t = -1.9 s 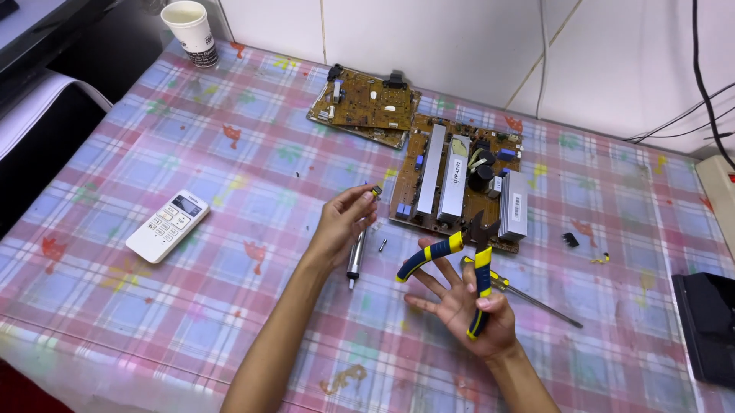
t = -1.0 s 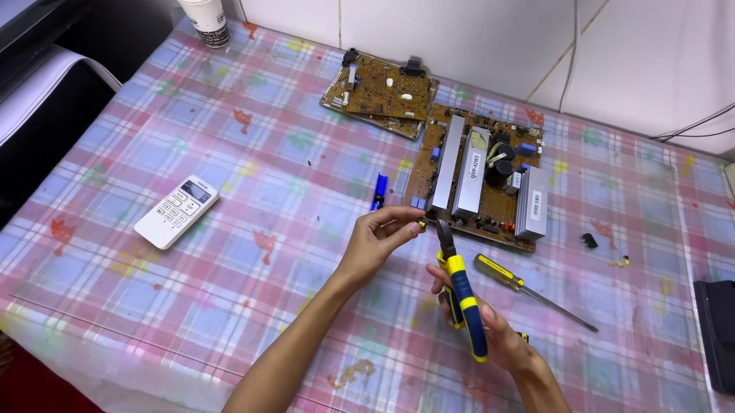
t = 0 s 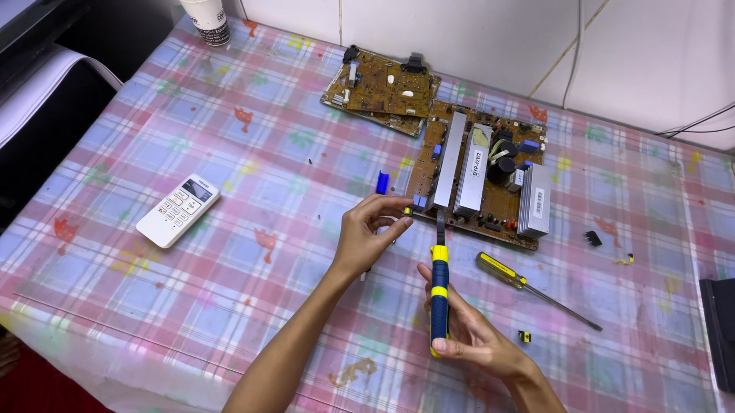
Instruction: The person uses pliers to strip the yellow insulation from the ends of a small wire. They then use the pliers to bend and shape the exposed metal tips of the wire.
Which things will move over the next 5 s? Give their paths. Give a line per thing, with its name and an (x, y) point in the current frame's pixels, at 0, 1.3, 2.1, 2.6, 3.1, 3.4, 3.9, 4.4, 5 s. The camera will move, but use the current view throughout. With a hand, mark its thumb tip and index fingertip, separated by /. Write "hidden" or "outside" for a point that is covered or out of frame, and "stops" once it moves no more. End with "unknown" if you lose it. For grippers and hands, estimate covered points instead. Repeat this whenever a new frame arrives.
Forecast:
blue and yellow cutting pliers: (440, 275) (448, 275) (457, 273) (457, 270) (458, 272) (453, 274) (456, 263) (458, 264) (452, 274)
small yellow and black wire component: (408, 212) (409, 220) (409, 220) (412, 225) (411, 231) (407, 229) (406, 227) (412, 228) (406, 231)
left hand: (410, 219)/(412, 202) (410, 229)/(412, 213) (409, 229)/(412, 218) (413, 234)/(415, 223) (413, 240)/(416, 228) stops
right hand: (433, 345)/(422, 270) (472, 304)/(447, 272) (460, 280)/(455, 267) (466, 281)/(443, 280) (468, 282)/(446, 264) (455, 288)/(451, 278) (453, 290)/(446, 276) (452, 289)/(444, 275) (448, 302)/(453, 257)

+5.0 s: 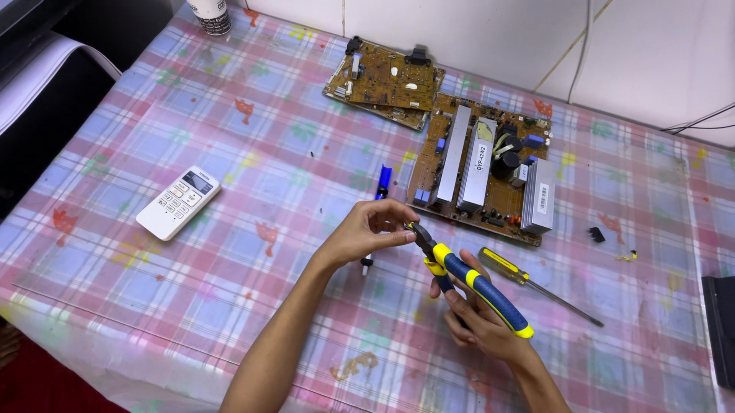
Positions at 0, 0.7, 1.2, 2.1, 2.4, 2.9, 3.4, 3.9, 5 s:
blue and yellow cutting pliers: (456, 270) (447, 277) (430, 230) (404, 211) (407, 189) (420, 208) (423, 216) stops
small yellow and black wire component: (410, 226) (421, 233) (412, 180) (378, 160) (392, 132) (402, 158) (407, 168) stops
left hand: (415, 237)/(418, 223) (417, 238)/(423, 214) (433, 223)/(436, 212) (414, 219)/(398, 186) (434, 243)/(390, 174) (460, 264)/(403, 194) (463, 258)/(413, 208) (464, 256)/(418, 213) (463, 254)/(422, 217)
right hand: (452, 297)/(457, 252) (470, 305)/(452, 256) (413, 254)/(454, 179) (401, 243)/(400, 222) (398, 237)/(393, 222) (424, 262)/(417, 247) (414, 254)/(416, 249) (418, 252)/(422, 248) (412, 250)/(417, 253)

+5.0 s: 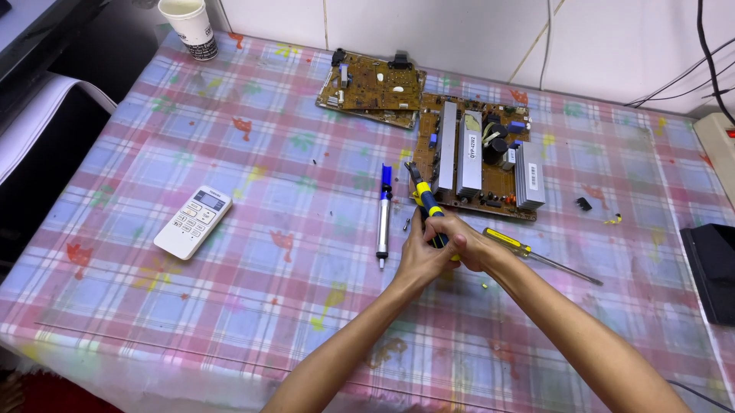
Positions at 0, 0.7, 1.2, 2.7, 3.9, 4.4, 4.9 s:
blue and yellow cutting pliers: (427, 203) (429, 204) (457, 227) (454, 243) (442, 243) (446, 241) (455, 237)
small yellow and black wire component: (409, 164) (409, 166) hidden (412, 190) (413, 191) (398, 180) (399, 186)
left hand: (473, 230)/(426, 206) (470, 233)/(424, 208) (428, 201)/(415, 189) (408, 197)/(409, 185) (412, 198)/(406, 175) (403, 189)/(396, 167) (403, 192)/(398, 176)
right hand: (421, 237)/(425, 240) (426, 241)/(424, 242) (476, 265)/(435, 226) (492, 263)/(433, 262) (452, 281)/(429, 237) (448, 270)/(426, 252) (453, 255)/(450, 240)

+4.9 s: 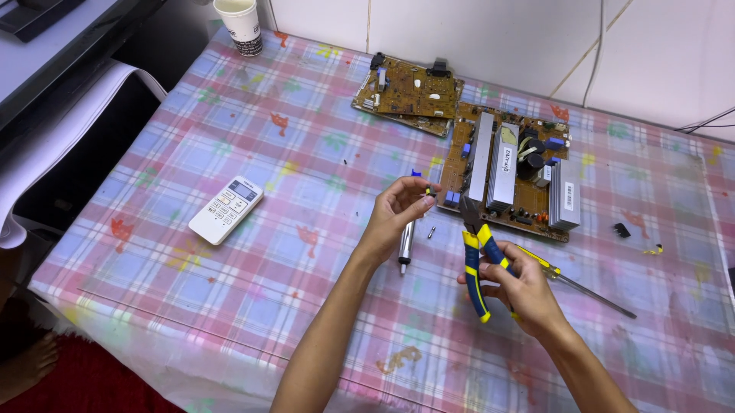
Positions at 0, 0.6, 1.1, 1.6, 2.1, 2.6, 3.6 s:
blue and yellow cutting pliers: (482, 249) (506, 231) (493, 200) (486, 201) (484, 208) (479, 224) (456, 238)
left hand: (434, 198)/(430, 183) (431, 195)/(434, 185) (422, 186)/(431, 183) (422, 185)/(428, 185) (427, 187)/(430, 182) (428, 188)/(425, 179) (422, 186)/(430, 183)
right hand: (479, 267)/(477, 252) (535, 279)/(506, 249) (527, 243)/(483, 202) (520, 243)/(475, 203) (505, 266)/(472, 216) (520, 255)/(464, 225) (477, 293)/(443, 247)

